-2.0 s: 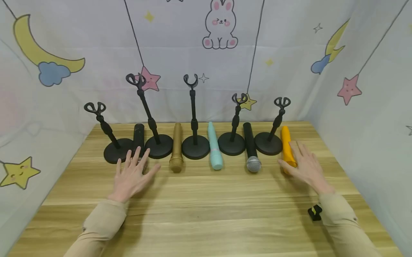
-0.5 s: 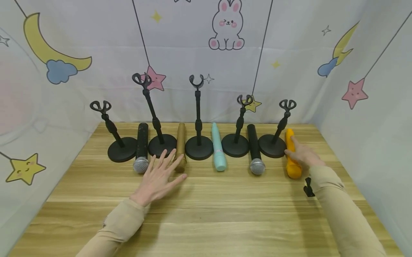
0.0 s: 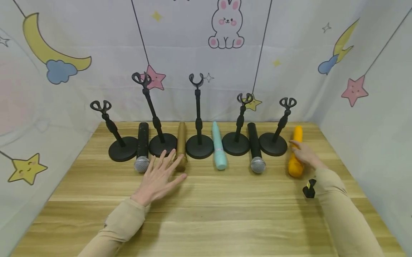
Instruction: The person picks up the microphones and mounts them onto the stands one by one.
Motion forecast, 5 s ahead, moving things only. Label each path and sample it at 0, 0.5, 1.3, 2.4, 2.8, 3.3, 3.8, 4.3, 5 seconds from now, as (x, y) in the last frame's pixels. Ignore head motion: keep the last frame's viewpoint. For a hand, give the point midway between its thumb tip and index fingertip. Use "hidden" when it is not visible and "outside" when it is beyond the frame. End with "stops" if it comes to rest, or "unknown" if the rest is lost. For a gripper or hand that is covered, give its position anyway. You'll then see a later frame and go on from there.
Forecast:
orange microphone: (297, 151) (303, 139) (322, 128) (301, 122) (298, 121) (301, 124) (311, 134) (320, 147) (303, 160)
black microphone stand: (280, 126) (280, 126) (280, 126) (280, 126) (281, 127) (284, 130) (292, 140) (296, 155) (279, 170)
right hand: (286, 143) (303, 131) (305, 128) (282, 115) (280, 115) (283, 120) (290, 130) (297, 144) (279, 158)

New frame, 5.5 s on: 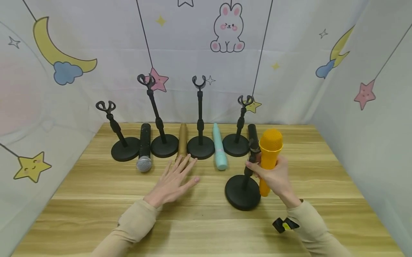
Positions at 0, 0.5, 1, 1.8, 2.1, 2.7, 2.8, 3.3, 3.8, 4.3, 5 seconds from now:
orange microphone: (268, 161) (254, 158) (276, 148) (266, 129) (257, 132) (245, 141) (245, 139) (246, 142) (246, 140) (247, 137) (245, 143)
black microphone stand: (248, 171) (234, 168) (235, 167) (236, 167) (236, 168) (234, 172) stops
right hand: (247, 161) (235, 158) (256, 144) (246, 125) (234, 126) (227, 130) (228, 130) (228, 129) (227, 129) (227, 129) (223, 138)

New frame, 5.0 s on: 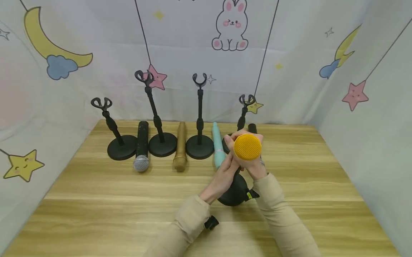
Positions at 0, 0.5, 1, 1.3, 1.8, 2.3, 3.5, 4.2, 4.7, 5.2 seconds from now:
left hand: (239, 152) (240, 155) (240, 156) (244, 159) (243, 171) (243, 181) (244, 176) (242, 174) (243, 181) (242, 172)
right hand: (224, 139) (225, 144) (226, 145) (226, 145) (233, 142) (231, 155) (219, 159) (224, 160) (223, 161) (226, 164)

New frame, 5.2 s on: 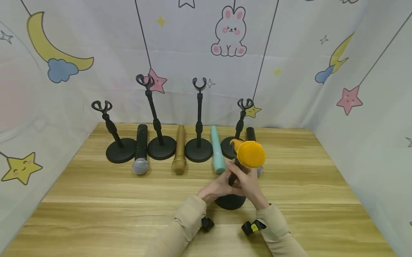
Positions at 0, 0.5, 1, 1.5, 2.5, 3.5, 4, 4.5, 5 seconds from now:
orange microphone: (247, 152) (247, 152) (248, 150) (250, 150) (259, 120) stops
black microphone stand: (234, 176) (233, 175) (233, 176) (234, 175) (236, 169) stops
left hand: (240, 174) (241, 185) (240, 178) (240, 181) (239, 187) (235, 168) (232, 182) (232, 184) (231, 185)
right hand: (225, 166) (228, 161) (225, 162) (223, 162) (236, 141) (230, 146) (227, 167) stops

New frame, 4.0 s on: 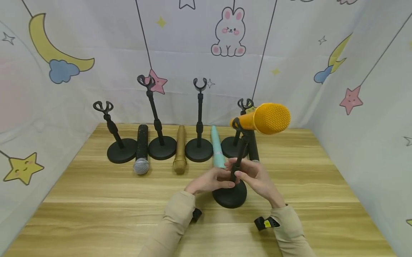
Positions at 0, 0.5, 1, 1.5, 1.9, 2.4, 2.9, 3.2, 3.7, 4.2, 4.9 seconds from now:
orange microphone: (258, 120) (258, 120) (258, 120) (258, 120) (258, 120) (258, 120) (258, 120) (258, 120) (258, 120) (264, 124) (292, 129)
black microphone stand: (236, 168) (236, 168) (237, 168) (237, 167) (237, 168) (237, 168) (236, 167) (237, 167) (237, 168) (240, 169) (259, 173)
right hand: (228, 166) (228, 168) (227, 169) (229, 168) (229, 169) (229, 167) (229, 167) (229, 168) (228, 168) (232, 170) (248, 175)

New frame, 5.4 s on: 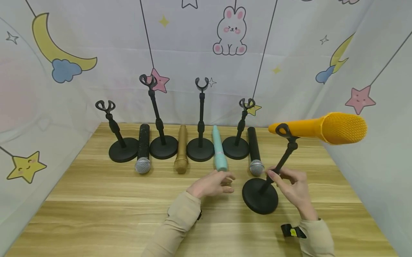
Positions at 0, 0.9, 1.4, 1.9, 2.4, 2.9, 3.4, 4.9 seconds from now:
orange microphone: (317, 128) (339, 117) (338, 110) (333, 101) (326, 93) (320, 86) (317, 82) (314, 79)
black microphone stand: (275, 172) (293, 163) (294, 158) (293, 151) (289, 143) (287, 136) (286, 131) (285, 129)
right hand: (264, 173) (283, 161) (287, 156) (284, 146) (281, 138) (279, 131) (277, 127) (278, 141)

